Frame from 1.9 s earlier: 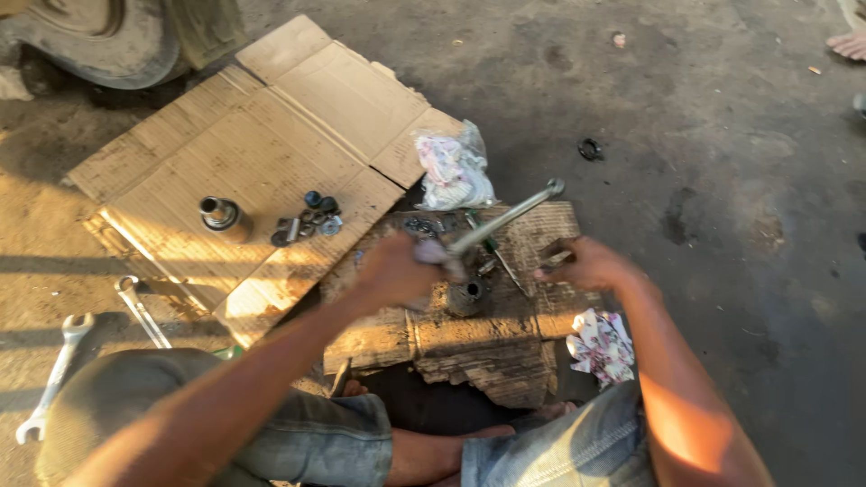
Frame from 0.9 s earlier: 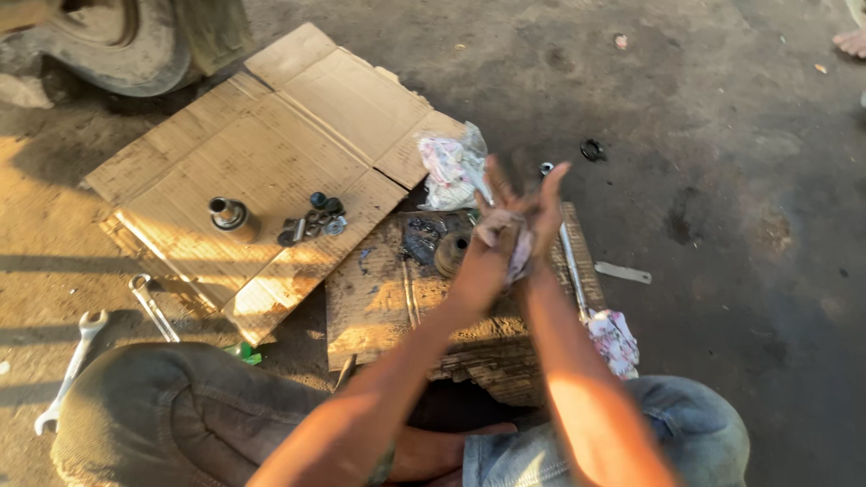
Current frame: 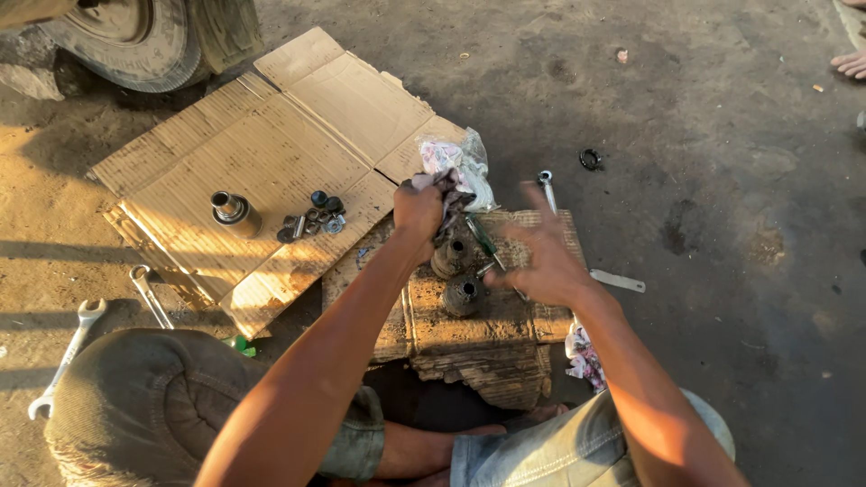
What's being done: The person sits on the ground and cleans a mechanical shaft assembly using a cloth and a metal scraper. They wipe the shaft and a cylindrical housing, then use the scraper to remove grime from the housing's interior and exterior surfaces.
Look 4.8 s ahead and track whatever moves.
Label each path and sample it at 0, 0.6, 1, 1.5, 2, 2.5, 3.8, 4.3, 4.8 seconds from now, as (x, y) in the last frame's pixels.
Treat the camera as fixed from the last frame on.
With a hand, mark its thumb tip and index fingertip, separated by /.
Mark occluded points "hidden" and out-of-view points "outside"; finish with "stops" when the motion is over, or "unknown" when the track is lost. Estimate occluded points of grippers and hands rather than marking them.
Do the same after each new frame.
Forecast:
small greasy grey rag: (441, 196) (449, 181) (461, 199) (479, 206) (509, 238) (542, 252) hidden hidden hidden
white cloth with pink pattern: (583, 354) (583, 354) (583, 354) (583, 354) (583, 354) (583, 354) (580, 257) (512, 224) (500, 237)
left hand: (451, 189)/(459, 196) (451, 158)/(462, 170) (461, 192)/(466, 194) (484, 189)/(468, 184) (528, 231)/(530, 233) (562, 233)/(552, 250) (449, 194)/(502, 235) (469, 195)/(517, 228) (518, 242)/(528, 267)
right hand: (485, 280)/(489, 230) (502, 283)/(493, 238) (483, 278)/(477, 237) (498, 284)/(502, 218) (522, 237)/(547, 158) (537, 254)/(556, 170) (580, 225)/(570, 204) (496, 204)/(494, 184) (498, 220)/(487, 201)

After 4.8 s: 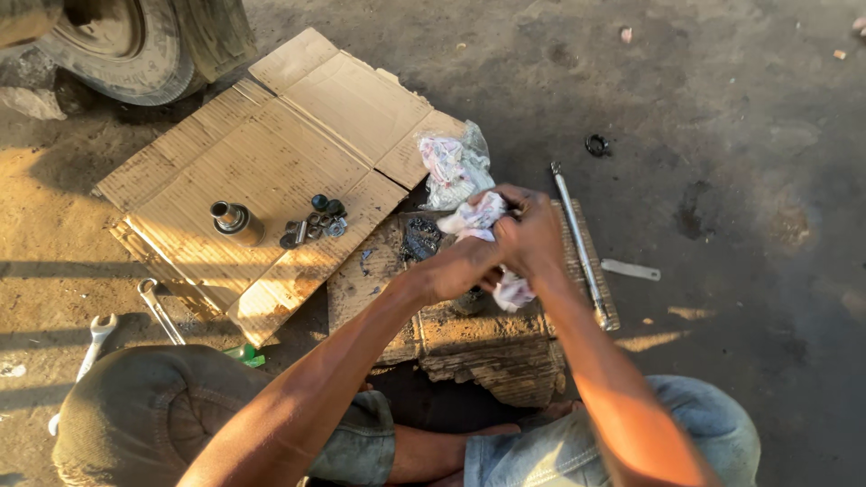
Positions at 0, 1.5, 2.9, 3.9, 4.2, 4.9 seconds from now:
white cloth with pink pattern: (487, 237) (491, 233) (458, 203) (474, 216) (517, 228) (463, 216)
left hand: (512, 240)/(526, 264) (485, 184)/(492, 168) (443, 144)/(455, 161) (480, 158)/(470, 152) (514, 182)/(498, 171) (436, 182)/(428, 189)
right hand: (494, 217)/(482, 198) (508, 190)/(485, 191) (444, 247)/(472, 160) (566, 165)/(496, 152) (534, 165)/(517, 154) (437, 289)/(454, 260)

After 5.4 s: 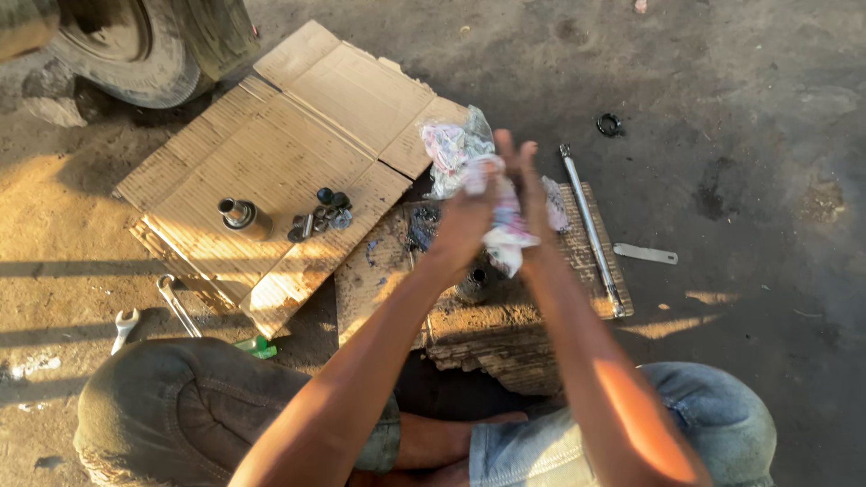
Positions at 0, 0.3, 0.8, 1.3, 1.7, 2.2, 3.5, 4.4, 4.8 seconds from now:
white cloth with pink pattern: (501, 219) (477, 213) (432, 205) (572, 173) (540, 294) stops
flat metal scraper: (645, 253) (645, 253) (645, 253) (645, 253) (645, 253) (645, 253) (553, 187) (407, 153) (412, 150)
dark cylindrical metal housing: (475, 284) (475, 284) (475, 284) (475, 284) (463, 263) (411, 224) (397, 222) (390, 210) (398, 217)
left hand: (476, 172)/(491, 179) (459, 146)/(456, 143) (423, 155)/(431, 163) (449, 237)/(441, 234) (483, 294)/(439, 271) (413, 211)/(431, 219) (401, 217)/(411, 226) (369, 194)/(407, 196) (408, 227)/(417, 207)
right hand: (535, 150)/(489, 154) (512, 158)/(473, 151) (466, 177)/(480, 125) (547, 186)/(579, 201) (557, 273)/(576, 256) (514, 245)/(529, 236) (591, 184)/(587, 177) (469, 192)/(468, 203) (468, 194)/(472, 203)

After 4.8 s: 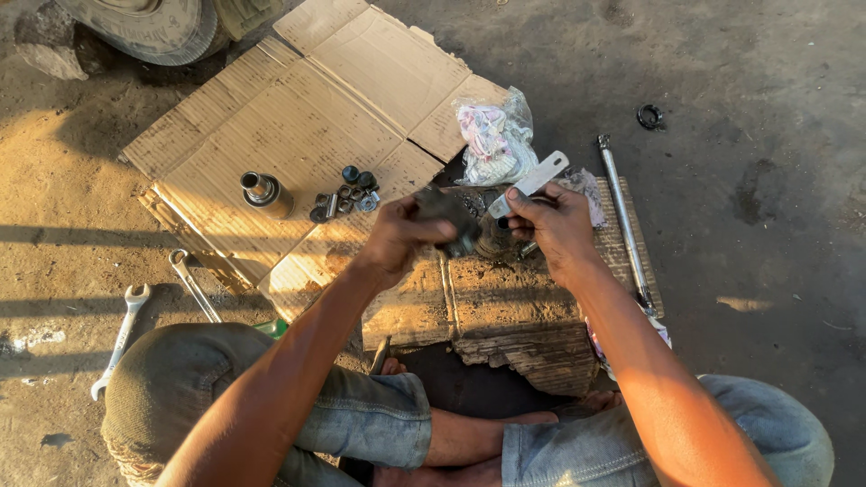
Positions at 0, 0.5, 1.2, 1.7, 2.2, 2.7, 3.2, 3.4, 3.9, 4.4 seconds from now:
flat metal scraper: (529, 184) (502, 186) (490, 189) (500, 181) (502, 183) (497, 187) (492, 195) (489, 198) stops
dark cylindrical metal housing: (447, 221) (457, 231) (451, 221) (453, 223) (457, 222) (451, 224) (449, 238) (449, 240) (447, 233) (441, 230)
left hand: (447, 226)/(453, 202) (470, 265)/(460, 215) (467, 254)/(454, 204) (470, 253)/(454, 205) (475, 250)/(440, 204) (474, 251)/(443, 212) (477, 265)/(455, 232) (478, 264)/(457, 235) (467, 260)/(447, 220) (466, 257)/(441, 214)
right hand: (511, 193)/(513, 202) (490, 205)/(494, 204) (483, 212)/(489, 209) (482, 210)/(485, 217) (481, 209)/(482, 210) (479, 210)/(481, 211) (476, 218)/(479, 227) (476, 219)/(479, 224) (476, 214)/(480, 218) (476, 215)/(476, 209)

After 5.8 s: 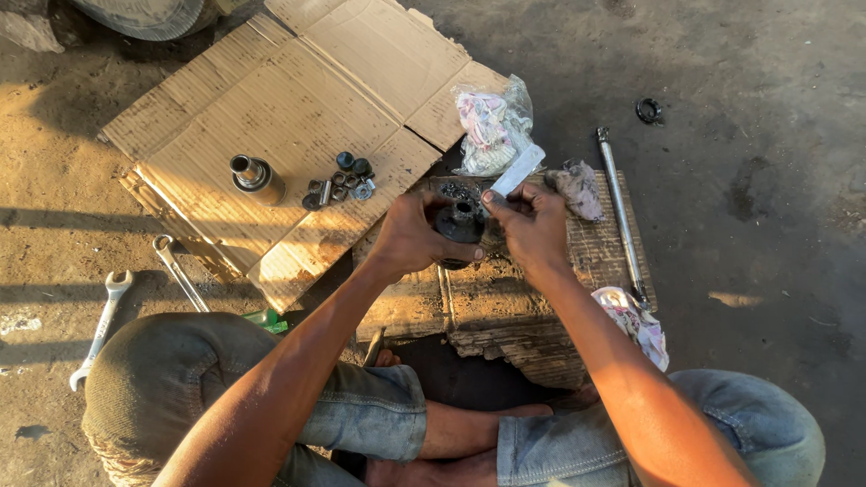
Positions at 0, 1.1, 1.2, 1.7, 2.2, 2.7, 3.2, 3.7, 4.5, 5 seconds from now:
dark cylindrical metal housing: (459, 225) (455, 213) (452, 218) (451, 226) (451, 224) (448, 222) (449, 220) (452, 221) (453, 219) (448, 209)
left hand: (477, 259)/(461, 225) (480, 244)/(442, 203) (484, 246)/(442, 203) (471, 251)/(442, 195) (476, 252)/(450, 211) (475, 245)/(452, 203) (476, 246)/(444, 202) (479, 245)/(445, 205) (470, 250)/(455, 212) (469, 241)/(427, 199)

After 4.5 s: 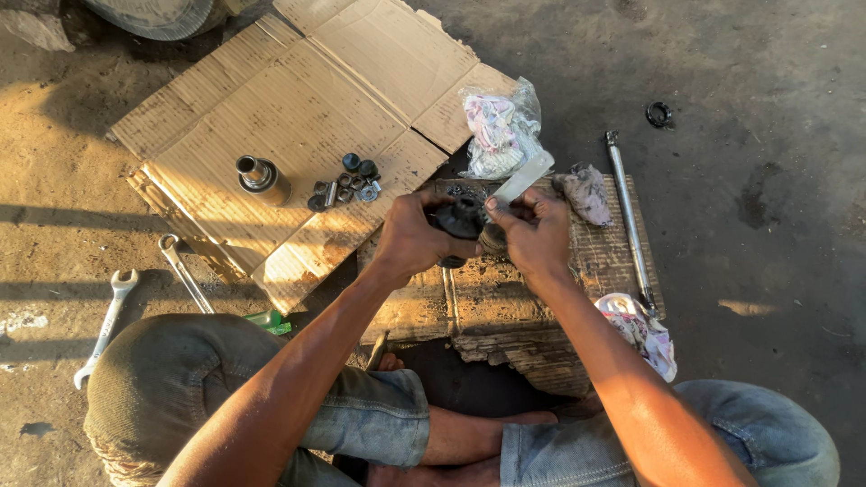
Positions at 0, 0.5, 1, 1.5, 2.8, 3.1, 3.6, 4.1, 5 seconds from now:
flat metal scraper: (520, 181) (520, 178) (521, 180) (515, 183) (500, 188) (535, 179) (524, 181) (514, 188) (515, 180)
dark cylindrical metal housing: (459, 221) (454, 211) (453, 215) (448, 212) (447, 208) (453, 210) (449, 209) (455, 213) (461, 225)
left hand: (476, 252)/(460, 214) (474, 243)/(432, 200) (474, 245)/(445, 200) (474, 233)/(432, 197) (475, 226)/(432, 198) (478, 230)/(430, 199) (471, 233)/(428, 200) (479, 243)/(437, 207) (473, 250)/(449, 210)

